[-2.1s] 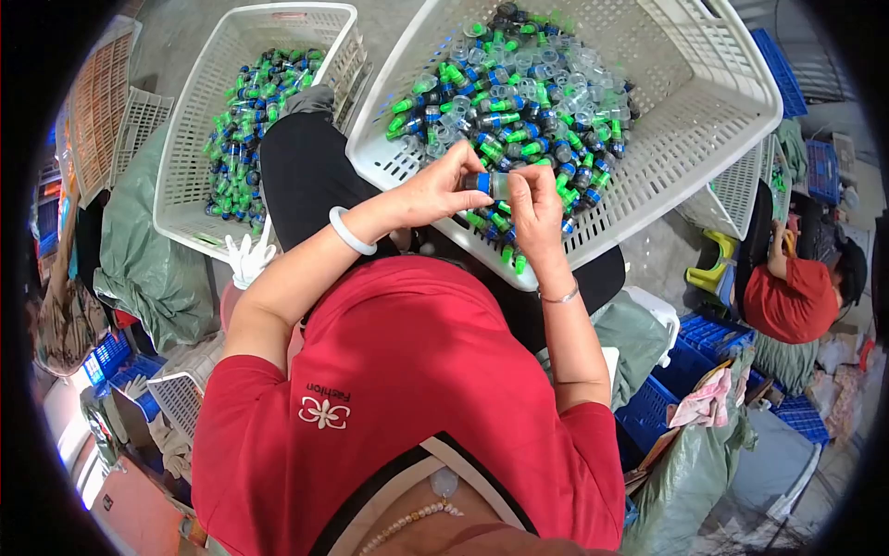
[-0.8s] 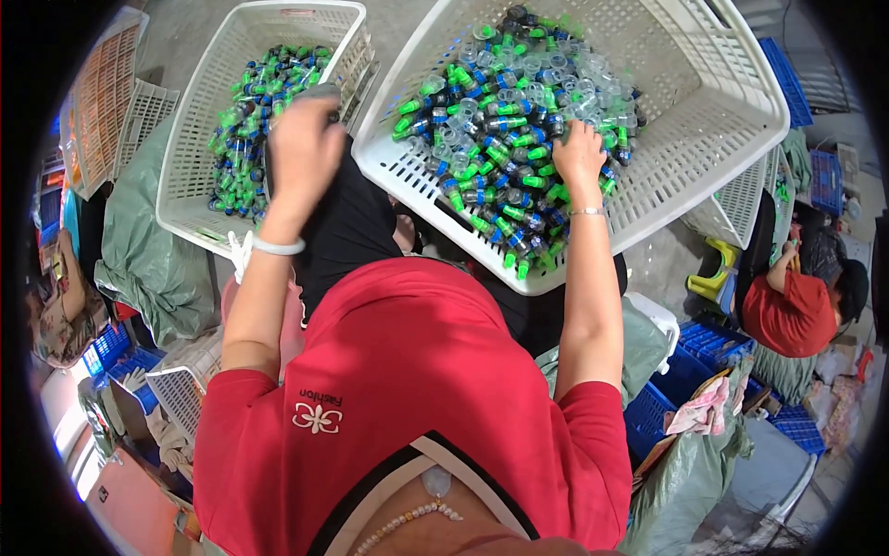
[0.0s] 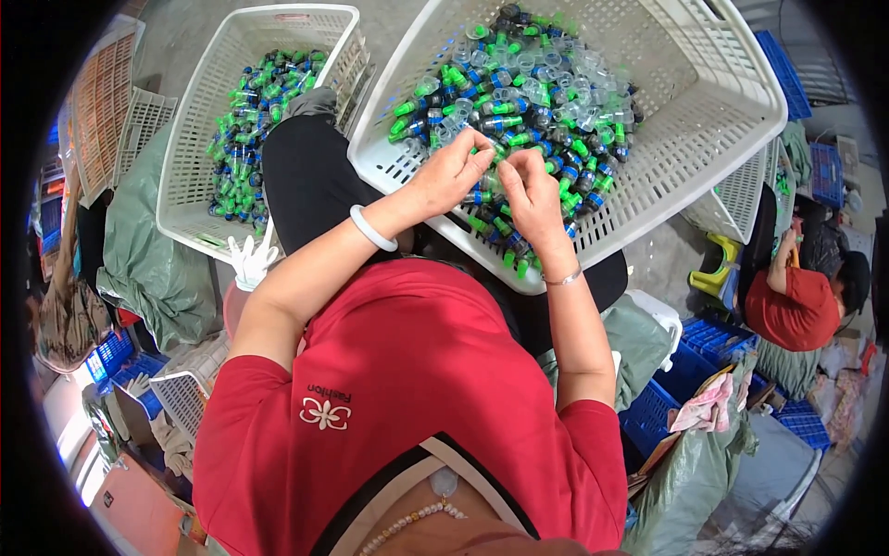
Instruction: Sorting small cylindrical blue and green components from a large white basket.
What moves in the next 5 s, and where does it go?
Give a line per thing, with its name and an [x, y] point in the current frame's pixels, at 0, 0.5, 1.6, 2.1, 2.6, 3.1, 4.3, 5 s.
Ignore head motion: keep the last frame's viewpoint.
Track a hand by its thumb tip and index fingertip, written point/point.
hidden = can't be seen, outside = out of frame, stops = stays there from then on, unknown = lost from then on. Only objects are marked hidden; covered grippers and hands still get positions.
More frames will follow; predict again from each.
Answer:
blue and green component: [485, 157] [461, 182] hidden hidden hidden hidden hidden hidden
clear plastic cap: [500, 165] [475, 185] hidden hidden hidden hidden hidden hidden
blue and green component: hidden hidden hidden [461, 131] [495, 170] [477, 184] hidden hidden
clear plastic cap: hidden hidden hidden hidden [510, 172] [490, 188] hidden hidden
clear plastic cap: hidden hidden hidden hidden hidden hidden [541, 133] [497, 144]
left hand: [494, 160]/[492, 153] [469, 150]/[471, 136] [492, 139]/[494, 119] [466, 141]/[459, 127] [502, 186]/[504, 159] [469, 197]/[477, 169] [494, 117]/[497, 101] [494, 120]/[494, 109]
right hand: [500, 168]/[507, 166] [473, 186]/[486, 164] [564, 136]/[575, 129] [570, 140]/[581, 135] [510, 153]/[516, 152] [484, 194]/[496, 179] [547, 120]/[554, 119] [494, 138]/[508, 144]

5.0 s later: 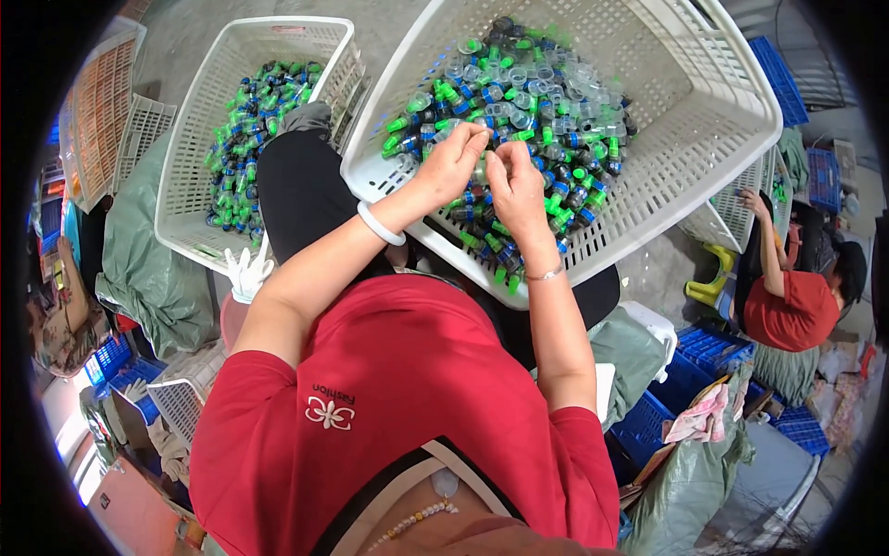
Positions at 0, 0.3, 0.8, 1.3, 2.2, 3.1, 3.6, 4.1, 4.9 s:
blue and green component: [479, 157] [482, 172] [459, 201] [410, 183] hidden hidden hidden hidden hidden
clear plastic cap: [488, 161] [486, 176] [468, 205] [418, 185] hidden hidden hidden hidden hidden
blue and green component: hidden hidden hidden hidden [462, 114] [456, 193] [432, 203] [380, 180] hidden
clear plastic cap: hidden hidden hidden hidden [543, 151] [462, 200] [440, 207] [388, 182] hidden
left hand: [485, 137]/[485, 126] [484, 140]/[468, 117] [471, 174]/[481, 141] [410, 168]/[416, 142] [474, 116]/[467, 107] [460, 176]/[445, 179] [433, 173]/[427, 176] [369, 162]/[362, 153] [477, 159]/[488, 143]
right hand: [485, 155]/[499, 161] [491, 155]/[498, 164] [458, 213]/[469, 186] [423, 176]/[424, 204] [553, 137]/[553, 144] [459, 184]/[469, 191] [420, 218]/[445, 203] [399, 181]/[405, 197] [538, 178]/[542, 168]

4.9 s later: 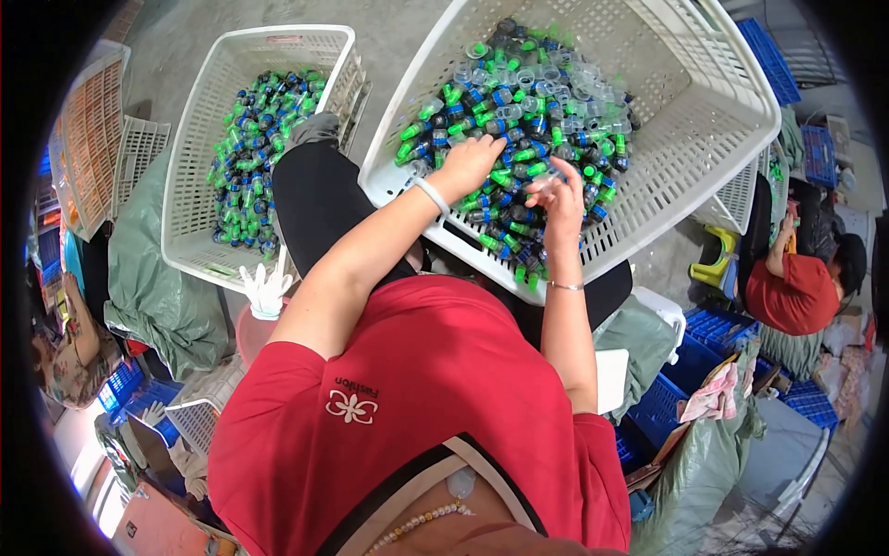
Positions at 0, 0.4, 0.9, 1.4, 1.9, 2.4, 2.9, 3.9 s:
blue and green component: hidden [496, 170] [496, 190] [476, 223] [448, 221] hidden hidden hidden
clear plastic cap: [543, 185] [524, 182] [510, 191] [489, 224] [457, 222] hidden hidden hidden
left hand: [488, 162]/[498, 145] [480, 171]/[476, 157] [489, 202]/[497, 177] [466, 244]/[482, 207] [436, 227]/[448, 198] [424, 170]/[429, 154] [438, 157]/[443, 147] [456, 211]/[449, 180]
right hand: [553, 180]/[556, 169] [530, 185]/[536, 174] [521, 186]/[517, 185] [486, 235]/[502, 221] [466, 212]/[472, 231] [457, 144]/[470, 136] [732, 550]/[746, 552] outside

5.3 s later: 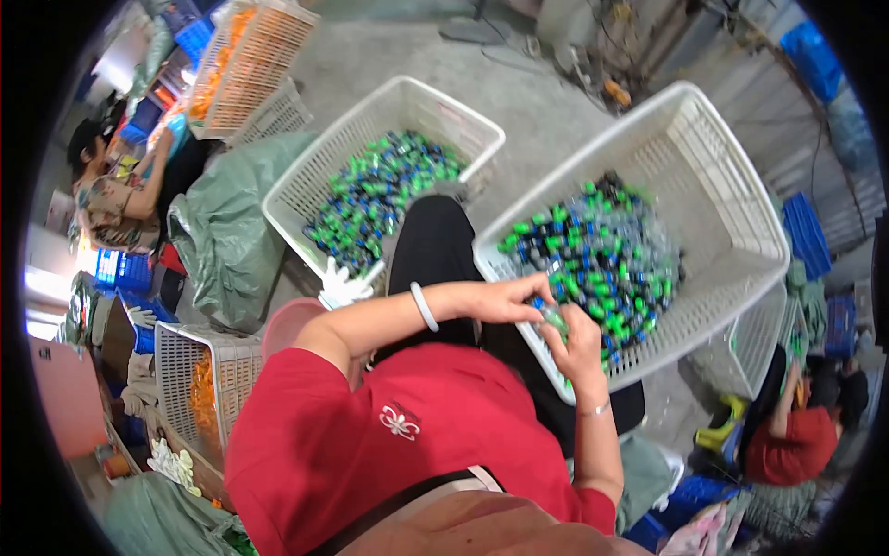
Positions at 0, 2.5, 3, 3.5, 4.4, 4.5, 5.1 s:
right hand: [550, 318]/[557, 313] [757, 519]/[808, 471] unknown

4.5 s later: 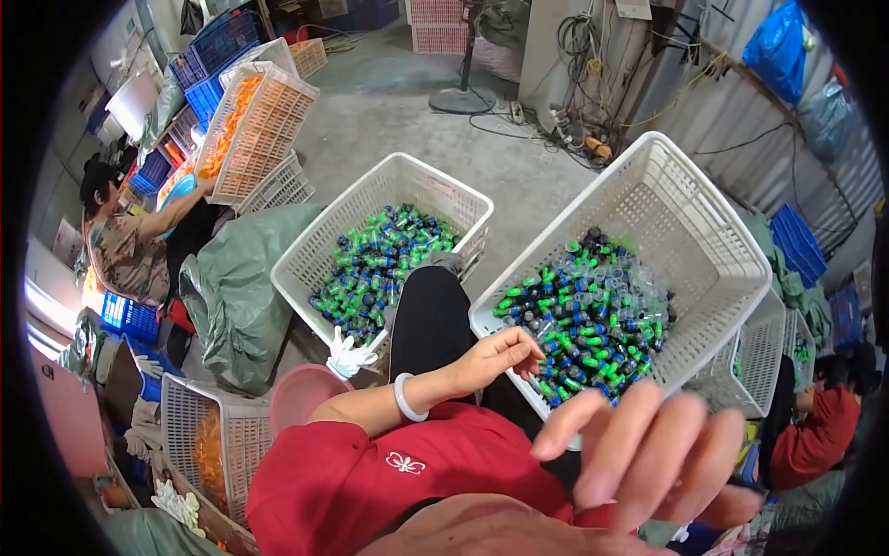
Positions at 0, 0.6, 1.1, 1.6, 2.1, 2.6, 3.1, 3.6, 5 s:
blue and green component: hidden hidden hidden [564, 303] [536, 317] [550, 331] [548, 342] [526, 331] hidden
clear plastic cap: hidden hidden hidden hidden hidden [561, 334] [557, 347] [533, 331] hidden
left hand: [526, 344]/[539, 355] [526, 362]/[531, 368] [552, 327]/[555, 315] [563, 310]/[565, 292] [533, 317]/[531, 312] [553, 337]/[554, 321] [541, 346]/[546, 340] [517, 341]/[526, 321] [557, 321]/[564, 312]
right hand: [764, 514]/[704, 532] outside [594, 328]/[598, 321] [591, 305]/[594, 297] [575, 313]/[581, 305] [571, 328]/[572, 335] [553, 346]/[561, 333] [546, 325]/[530, 348] [581, 330]/[587, 326]

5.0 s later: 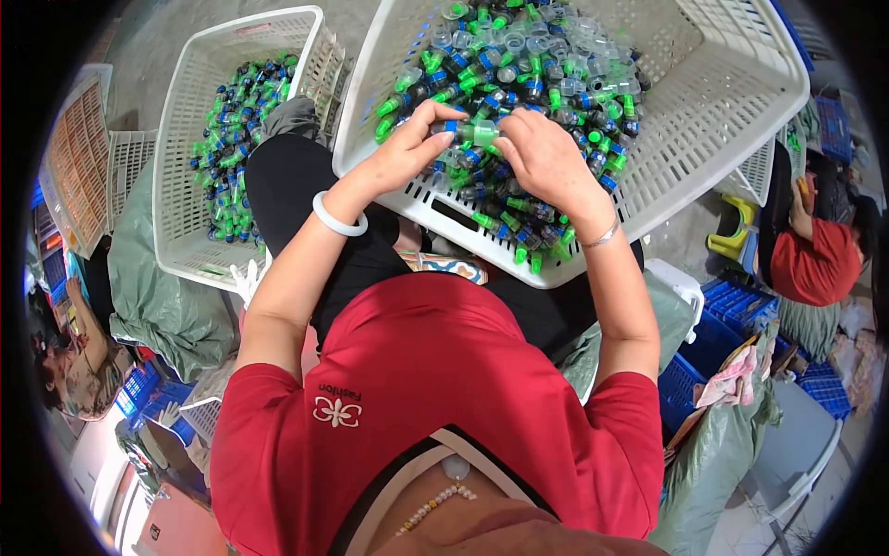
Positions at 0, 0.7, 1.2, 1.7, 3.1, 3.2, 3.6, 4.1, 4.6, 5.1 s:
blue and green component: [467, 131] [392, 148] hidden hidden hidden hidden hidden hidden hidden hidden
clear plastic cap: [485, 133] [407, 142] hidden hidden hidden hidden hidden hidden hidden hidden
blue and green component: hidden hidden hidden [470, 78] [464, 175] [466, 180] [373, 149] hidden hidden hidden
clear plastic cap: hidden hidden hidden [549, 107] [478, 179] [478, 184] [389, 146] hidden hidden hidden
blue and green component: hidden hidden hidden hidden hidden hidden hidden hidden [488, 104] [493, 129]
clear plastic cap: hidden hidden hidden hidden hidden hidden hidden hidden [532, 109] [509, 132]
left hand: [454, 138]/[463, 116] [383, 166]/[382, 136] [438, 99]/[442, 84] [467, 85]/[469, 66] [457, 184]/[463, 173] [460, 189]/[467, 175] [366, 168]/[360, 143] [483, 93]/[493, 75] [469, 98]/[468, 86] [486, 136]/[487, 117]
right hand: [497, 141]/[505, 131] [473, 122]/[479, 139] [508, 60]/[517, 40] [537, 113]/[551, 97] [474, 184]/[486, 167] [477, 191]/[488, 177] [463, 157]/[472, 131] [508, 103]/[513, 84] [539, 108]/[541, 95] [516, 127]/[516, 120]

